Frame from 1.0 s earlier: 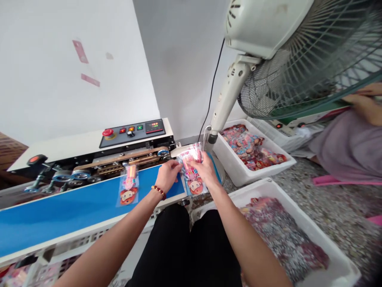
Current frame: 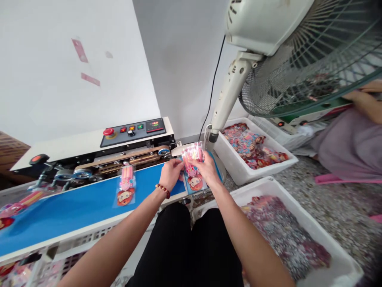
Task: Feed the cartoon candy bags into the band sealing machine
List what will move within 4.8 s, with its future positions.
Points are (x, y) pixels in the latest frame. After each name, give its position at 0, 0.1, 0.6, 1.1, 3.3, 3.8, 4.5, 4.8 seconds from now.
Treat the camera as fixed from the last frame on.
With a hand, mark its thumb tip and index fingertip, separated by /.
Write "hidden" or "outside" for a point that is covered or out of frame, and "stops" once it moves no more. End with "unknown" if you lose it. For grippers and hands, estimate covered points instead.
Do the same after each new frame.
red cartoon candy bag: (190, 170) (189, 171) (166, 172) (116, 188) hidden hidden hidden hidden
left hand: (183, 162)/(183, 166) (182, 160)/(181, 163) (155, 165)/(155, 169) (187, 160)/(186, 163) unknown
right hand: (190, 159)/(195, 155) (190, 159)/(194, 155) (193, 160)/(194, 156) (190, 161)/(193, 157) (249, 258)/(249, 254) (240, 258)/(242, 256) (234, 249)/(239, 242) (232, 237)/(232, 232)

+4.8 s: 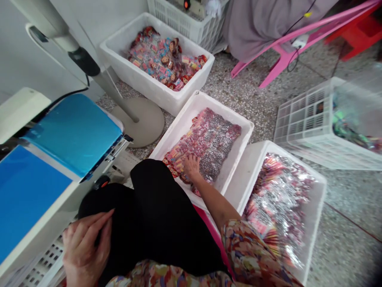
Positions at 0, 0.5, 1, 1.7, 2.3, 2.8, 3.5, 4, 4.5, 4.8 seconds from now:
stack of red cartoon candy bags: (178, 163) (176, 162) (182, 163) (76, 146) (37, 126) (49, 125) (36, 128) (37, 137) (46, 131) (48, 131)
red cartoon candy bag: hidden hidden hidden hidden hidden hidden hidden (8, 157) outside outside
left hand: (109, 221)/(113, 214) (109, 222)/(114, 213) (112, 221)/(114, 211) (94, 145)/(72, 128) (25, 123)/(29, 119) outside outside outside/(13, 149) outside outside
right hand: (185, 164)/(185, 160) (178, 166)/(179, 160) (192, 164)/(190, 158) (58, 112)/(62, 68) outside/(17, 112) (25, 125)/(31, 113) (9, 132)/(23, 116) (5, 143)/(15, 124) (23, 136)/(32, 123) (23, 130)/(33, 120)

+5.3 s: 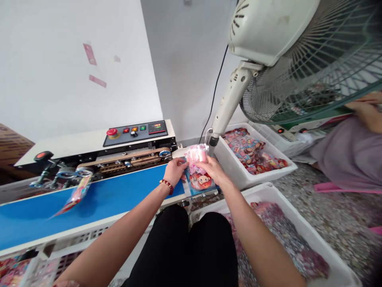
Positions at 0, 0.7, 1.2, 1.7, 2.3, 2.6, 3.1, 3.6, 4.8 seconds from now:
red cartoon candy bag: (191, 170) (180, 171) (13, 210) (13, 210) (13, 210) (13, 210) hidden hidden hidden
red cartoon candy bag: hidden hidden hidden (184, 172) (181, 171) (177, 171) (135, 183) (135, 183) hidden
red cartoon candy bag: hidden hidden hidden hidden hidden hidden hidden (179, 169) (61, 200)
left hand: (188, 163)/(185, 165) (172, 162)/(172, 164) (162, 168)/(161, 170) (181, 162)/(180, 165) (176, 164)/(176, 166) (168, 164)/(170, 168) (174, 167)/(172, 170) (174, 163)/(172, 166) (156, 167)/(154, 168)

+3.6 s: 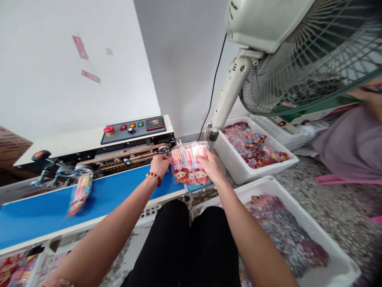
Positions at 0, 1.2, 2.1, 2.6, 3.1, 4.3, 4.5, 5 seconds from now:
red cartoon candy bag: (179, 165) (62, 198) hidden hidden hidden hidden hidden hidden
red cartoon candy bag: hidden (163, 171) (68, 199) (68, 199) hidden hidden hidden hidden
red cartoon candy bag: hidden hidden (186, 166) (148, 177) (94, 191) hidden hidden hidden
red cartoon candy bag: hidden hidden hidden hidden (192, 168) (83, 195) stops
left hand: (174, 159)/(172, 162) (156, 163)/(154, 164) (176, 159)/(177, 161) (147, 164)/(143, 164) (183, 158)/(182, 163) (186, 158)/(183, 162) stops
right hand: (197, 157)/(197, 155) (197, 157)/(197, 156) (196, 158)/(199, 159) (196, 159)/(198, 161) (190, 159)/(197, 161) (197, 152)/(195, 153) (200, 148)/(197, 150) (201, 149)/(200, 152)

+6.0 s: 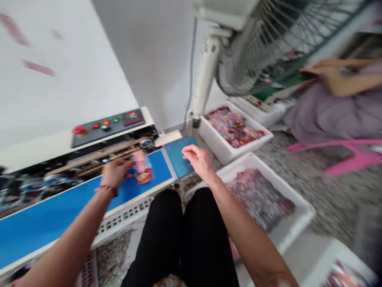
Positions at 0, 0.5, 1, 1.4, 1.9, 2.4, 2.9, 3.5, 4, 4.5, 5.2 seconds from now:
stack of blue cartoon candy bags: hidden hidden (219, 222) (216, 217) (231, 197) (214, 159) (191, 145) (186, 148) (187, 147) (179, 149) (182, 150)
blue cartoon candy bag: hidden hidden hidden hidden hidden hidden hidden (178, 152) (167, 155) (131, 173) (41, 210)
left hand: (131, 164)/(131, 168) (168, 218)/(168, 207) (167, 218)/(172, 206) (168, 217)/(173, 206) (195, 210)/(197, 197) (220, 172)/(210, 154) (193, 149)/(183, 141) (176, 141)/(172, 146) (157, 148)/(158, 153) (124, 162)/(117, 163) (156, 153)/(156, 156)
right hand: (183, 151)/(181, 151) (236, 226)/(237, 221) (221, 224)/(226, 222) (216, 221)/(218, 214) (242, 203)/(240, 196) (219, 154)/(215, 143) (187, 144)/(185, 141) (182, 143)/(181, 140) (181, 142)/(182, 141) (174, 144)/(174, 141) (175, 146)/(176, 143)

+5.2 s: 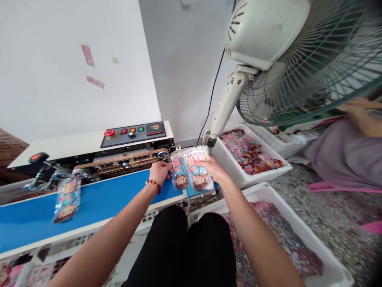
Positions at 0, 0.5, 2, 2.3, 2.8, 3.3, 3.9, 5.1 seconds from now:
blue cartoon candy bag: (179, 171) (136, 182) hidden hidden hidden hidden hidden hidden
blue cartoon candy bag: hidden hidden hidden hidden hidden (197, 170) (195, 170) (139, 180)
left hand: (172, 166)/(171, 169) (170, 169)/(168, 166) (195, 161)/(190, 155) (194, 162)/(191, 161) (191, 155)/(187, 157) (197, 164)/(192, 164) (194, 163)/(187, 166) (168, 174)/(166, 174)

